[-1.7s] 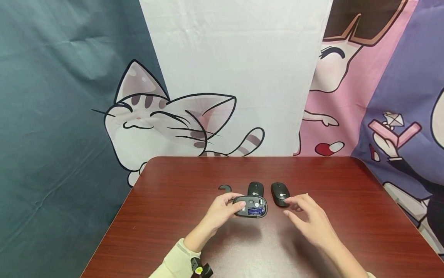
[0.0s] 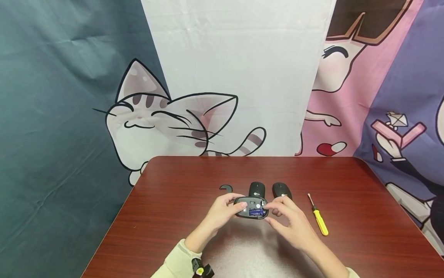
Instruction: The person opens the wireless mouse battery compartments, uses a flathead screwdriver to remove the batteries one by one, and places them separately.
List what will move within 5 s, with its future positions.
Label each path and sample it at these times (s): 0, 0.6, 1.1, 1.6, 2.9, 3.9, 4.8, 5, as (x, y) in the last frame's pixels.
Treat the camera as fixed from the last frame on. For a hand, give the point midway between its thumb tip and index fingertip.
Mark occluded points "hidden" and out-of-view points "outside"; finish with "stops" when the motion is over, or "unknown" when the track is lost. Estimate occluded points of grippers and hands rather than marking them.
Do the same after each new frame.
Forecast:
black wireless mouse: (251, 208) (252, 208) (251, 208) (250, 207) (231, 209) (217, 208) (225, 209) (225, 209)
blue battery: (257, 212) (258, 212) (258, 212) (256, 212) (256, 208) (246, 197) (241, 190) (241, 190)
left hand: (246, 203) (247, 204) (247, 204) (245, 203) (227, 206) (213, 205) (221, 205) (222, 205)
right hand: (265, 217) (264, 218) (264, 217) (263, 216) (264, 211) (252, 199) (245, 192) (245, 191)

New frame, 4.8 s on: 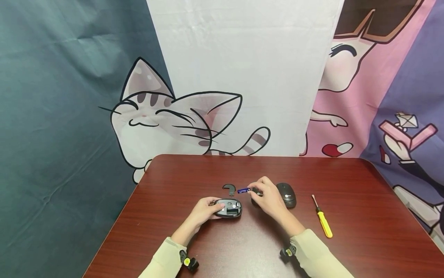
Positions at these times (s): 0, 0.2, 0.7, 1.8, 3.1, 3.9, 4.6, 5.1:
left hand: (224, 205) (225, 205) (225, 205) (227, 204) (223, 194) (249, 191) (256, 195) (257, 195)
right hand: (249, 192) (248, 191) (247, 191) (246, 192) (250, 185) (263, 187) (263, 197) (264, 196)

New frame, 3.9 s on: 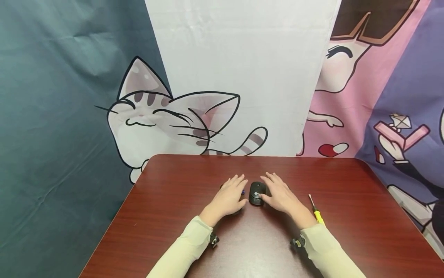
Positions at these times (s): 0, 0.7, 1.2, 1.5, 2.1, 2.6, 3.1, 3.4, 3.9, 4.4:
black wireless mouse: (257, 193) (258, 194) (259, 194) (259, 192) (259, 184) (260, 188) (261, 198) (261, 205) (262, 209) (261, 211)
black curved battery cover: hidden hidden hidden hidden hidden (261, 177) (262, 184) (264, 191) (264, 194) (264, 196)
left hand: (247, 191) (254, 194) (254, 194) (254, 192) (256, 184) (256, 185) (258, 194) (259, 201) stops
right hand: (261, 187) (260, 196) (261, 196) (260, 193) (262, 183) (265, 185) (265, 193) (265, 199) (264, 203) (264, 206)

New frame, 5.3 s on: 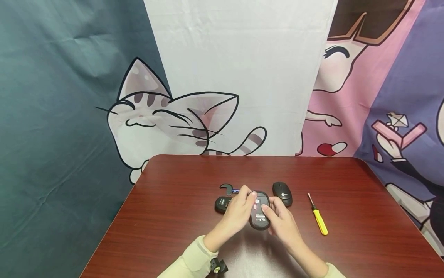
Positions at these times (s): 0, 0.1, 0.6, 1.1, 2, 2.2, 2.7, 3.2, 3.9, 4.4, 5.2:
black wireless mouse: (259, 210) (260, 210) (260, 210) (263, 208) (260, 209) (261, 210) (260, 211) (258, 214) (254, 223) (251, 228) (251, 230)
black curved battery cover: (263, 196) (263, 196) (264, 194) (266, 193) (264, 194) (263, 195) (263, 196) (262, 193) (258, 186) (254, 185) (253, 188)
black and silver battery: hidden hidden hidden hidden hidden hidden hidden (264, 213) (260, 222) (258, 226) (258, 229)
left hand: (255, 197) (255, 197) (256, 196) (263, 204) (258, 205) (258, 206) (257, 208) (255, 210) (252, 219) (251, 221) (251, 223)
right hand: (262, 206) (262, 206) (264, 204) (267, 202) (270, 193) (268, 194) (267, 198) (267, 198) (261, 189) (257, 186) (256, 189)

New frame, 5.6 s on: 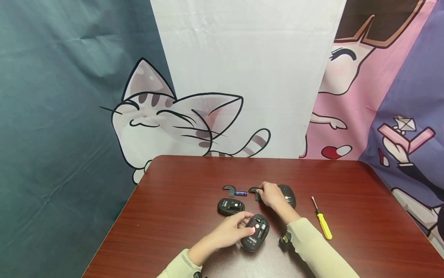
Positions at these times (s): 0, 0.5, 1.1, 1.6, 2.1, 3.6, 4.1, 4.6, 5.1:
black wireless mouse: (255, 232) (255, 232) (256, 225) (254, 220) (253, 215) (252, 211) stops
yellow-handled screwdriver: (321, 218) (321, 218) (321, 218) (321, 218) (321, 218) (321, 218) (323, 219) (327, 218) (340, 212)
black and silver battery: (262, 232) (262, 231) (262, 223) (260, 218) (259, 215) stops
left hand: (256, 226) (256, 225) (256, 217) (252, 217) (251, 209) (250, 208) stops
right hand: (259, 191) (258, 191) (268, 187) (286, 190) (307, 198) (322, 222) (324, 228) (330, 225) (344, 209)

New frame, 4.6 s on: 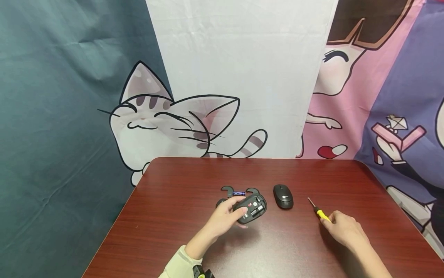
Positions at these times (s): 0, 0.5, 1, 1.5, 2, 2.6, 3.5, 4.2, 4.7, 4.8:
black wireless mouse: (250, 209) (250, 208) (251, 208) (253, 208) (257, 209) (260, 210) stops
yellow-handled screwdriver: (322, 215) (334, 208) (337, 200) (333, 200) (319, 204) (303, 210) (301, 214) (305, 207) stops
black and silver battery: (257, 211) (257, 211) (257, 213) (259, 212) (264, 213) (267, 214) stops
left hand: (249, 205) (249, 205) (249, 205) (250, 204) (255, 206) (258, 208) stops
right hand: (327, 223) (340, 207) (342, 194) (343, 194) (327, 200) (309, 208) (305, 213) (312, 206) (316, 206) (316, 206)

